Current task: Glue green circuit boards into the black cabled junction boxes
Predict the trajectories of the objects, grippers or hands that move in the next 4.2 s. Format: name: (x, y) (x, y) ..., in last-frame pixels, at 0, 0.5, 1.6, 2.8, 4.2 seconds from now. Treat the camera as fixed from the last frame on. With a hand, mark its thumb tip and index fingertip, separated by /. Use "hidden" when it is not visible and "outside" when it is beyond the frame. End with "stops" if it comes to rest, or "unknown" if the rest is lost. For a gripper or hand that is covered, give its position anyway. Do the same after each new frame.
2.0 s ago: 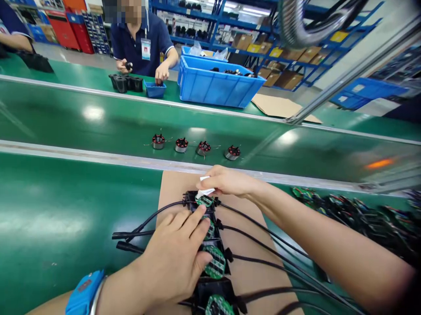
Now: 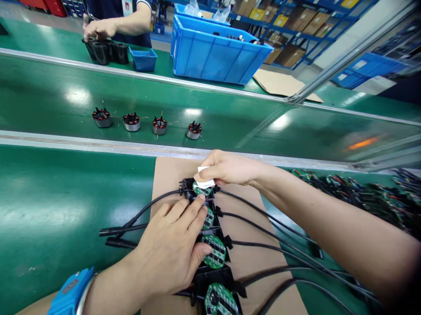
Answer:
squeezed white glue tube: (205, 178) (215, 182) (214, 214) (216, 222) (226, 263)
left hand: (211, 246)/(209, 210) (211, 246)/(208, 211) (212, 221)/(205, 215) (211, 231)/(206, 221) (227, 289)/(217, 258)
right hand: (200, 179)/(217, 184) (210, 181)/(227, 190) (205, 215)/(226, 227) (208, 221)/(224, 237) (208, 266)/(232, 286)

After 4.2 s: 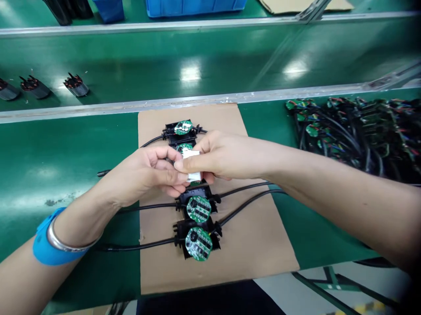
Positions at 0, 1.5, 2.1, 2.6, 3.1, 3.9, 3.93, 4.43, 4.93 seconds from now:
squeezed white glue tube: (192, 165) (200, 171) (195, 167) (192, 165) (198, 211) (188, 213) (189, 213) (201, 215) (238, 252)
left hand: (190, 179)/(186, 166) (197, 186)/(193, 171) (189, 177)/(187, 164) (186, 181)/(185, 164) (207, 234)/(190, 210) (195, 229)/(179, 210) (196, 229)/(179, 210) (203, 225)/(190, 209) (165, 260)/(154, 229)
right hand: (177, 170)/(197, 180) (189, 172)/(199, 181) (182, 166)/(191, 174) (181, 168)/(199, 179) (193, 214)/(210, 230) (178, 207)/(189, 221) (179, 206)/(190, 220) (190, 209)/(201, 225) (252, 265)/(243, 254)

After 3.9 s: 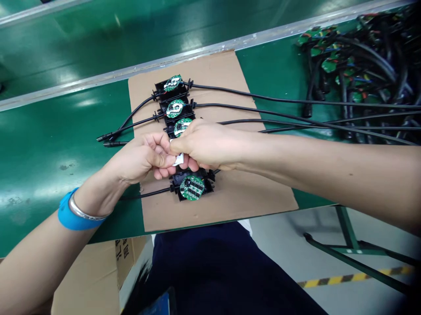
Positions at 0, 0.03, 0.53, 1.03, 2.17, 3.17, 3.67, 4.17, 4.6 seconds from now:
squeezed white glue tube: (178, 155) (179, 155) (190, 155) (220, 171) (133, 226) hidden hidden hidden hidden
left hand: (184, 165)/(169, 153) (184, 165)/(169, 153) (192, 164)/(179, 151) (146, 172)/(143, 162) unknown
right hand: (169, 151)/(179, 162) (169, 151)/(180, 161) (179, 152)/(190, 162) (229, 174)/(227, 177) (131, 235)/(134, 225) unknown

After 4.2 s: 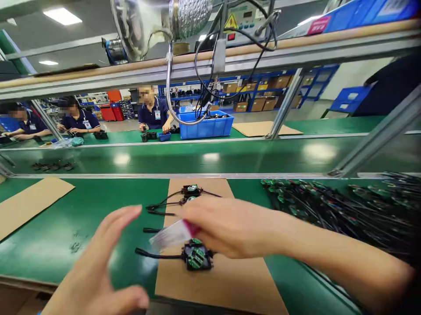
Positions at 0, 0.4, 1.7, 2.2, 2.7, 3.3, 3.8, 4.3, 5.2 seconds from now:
pink and white glue carton: (174, 234) (126, 230) (96, 192) (96, 203) (87, 222) stops
full white glue tube: hidden hidden (129, 203) (130, 211) (96, 223) (97, 241) (99, 268) outside outside
left hand: (142, 279)/(142, 226) (137, 248)/(130, 234) (93, 205)/(103, 191) (91, 205)/(87, 198) (101, 223)/(107, 222) (78, 233)/(76, 230) (105, 266)/(104, 275) outside outside
right hand: (202, 222)/(192, 222) (133, 231)/(123, 225) (128, 200)/(129, 206) (134, 200)/(140, 204) (107, 196)/(109, 191) (102, 197)/(104, 195) (94, 261)/(113, 262) unknown

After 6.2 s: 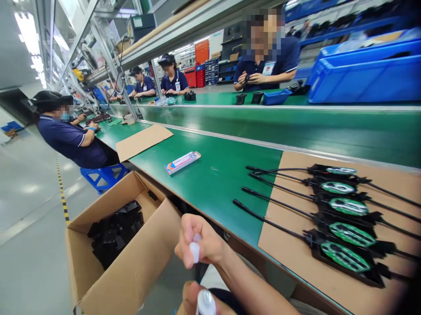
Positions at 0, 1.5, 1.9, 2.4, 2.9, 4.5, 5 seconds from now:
full white glue tube: (206, 304) (208, 277) (197, 278) (190, 277) (186, 266) (182, 250) (179, 242)
left hand: (197, 271)/(219, 311) (212, 286)/(210, 281) (202, 284)/(202, 285) (191, 277)/(189, 285) (187, 269)/(185, 256) (180, 251)/(181, 244) (176, 243)/(176, 238)
right hand: (207, 259)/(189, 244) (217, 265)/(227, 285) (208, 268)/(220, 286) (198, 279)/(195, 271) (188, 250)/(202, 272) (190, 241)/(193, 252) (190, 232)/(189, 245)

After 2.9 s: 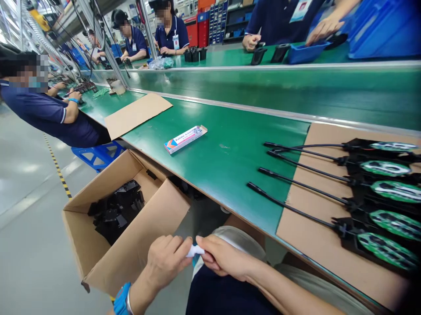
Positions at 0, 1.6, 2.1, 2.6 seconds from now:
full white glue tube: (192, 251) (187, 235) (182, 224) (169, 224)
left hand: (194, 255)/(191, 241) (185, 236)/(186, 228) (180, 226)/(180, 221) (177, 223)/(177, 219)
right hand: (194, 235)/(210, 257) (196, 227)/(199, 236) (195, 215)/(193, 226) (191, 205)/(190, 205)

